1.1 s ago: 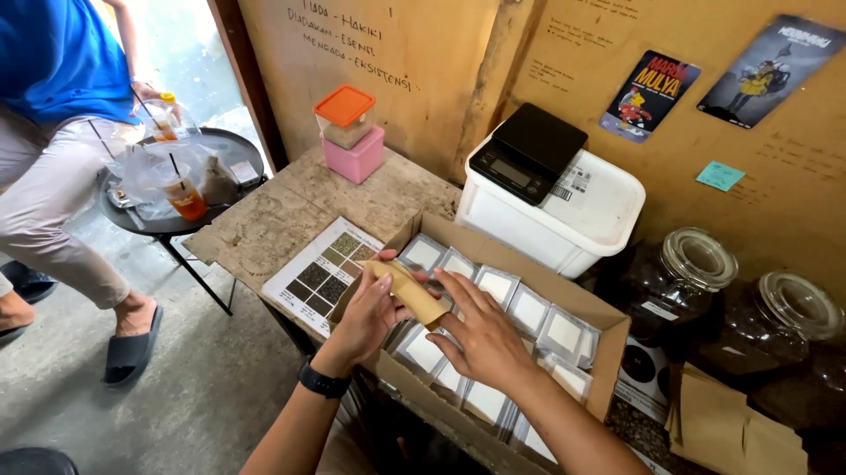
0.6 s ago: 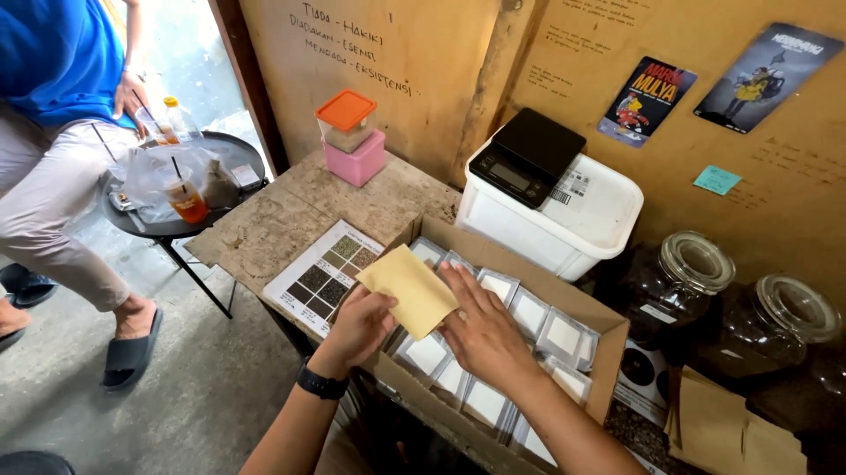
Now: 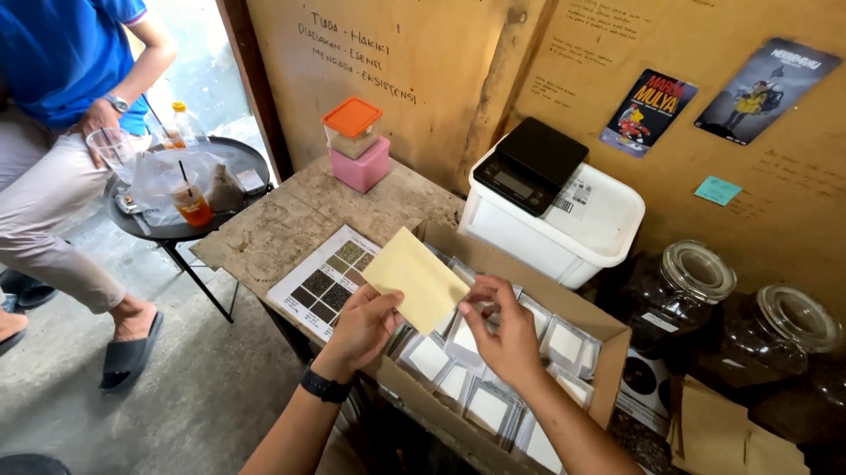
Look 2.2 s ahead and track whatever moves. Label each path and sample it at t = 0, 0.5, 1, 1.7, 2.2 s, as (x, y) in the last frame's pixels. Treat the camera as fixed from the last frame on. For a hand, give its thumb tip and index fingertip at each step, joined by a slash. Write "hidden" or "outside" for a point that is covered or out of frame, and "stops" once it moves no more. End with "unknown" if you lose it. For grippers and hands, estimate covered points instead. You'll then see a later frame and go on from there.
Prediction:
tan kraft paper pouch: (415, 281) (468, 286) (450, 308) (461, 312) (440, 318)
left hand: (401, 303)/(405, 287) (428, 308)/(435, 287) (445, 327)/(443, 312) (441, 327)/(440, 317) (435, 303)/(434, 310)
right hand: (461, 309)/(471, 285) (510, 278)/(506, 286) (481, 297)/(489, 276) (474, 298)/(474, 309) (440, 337)/(450, 343)

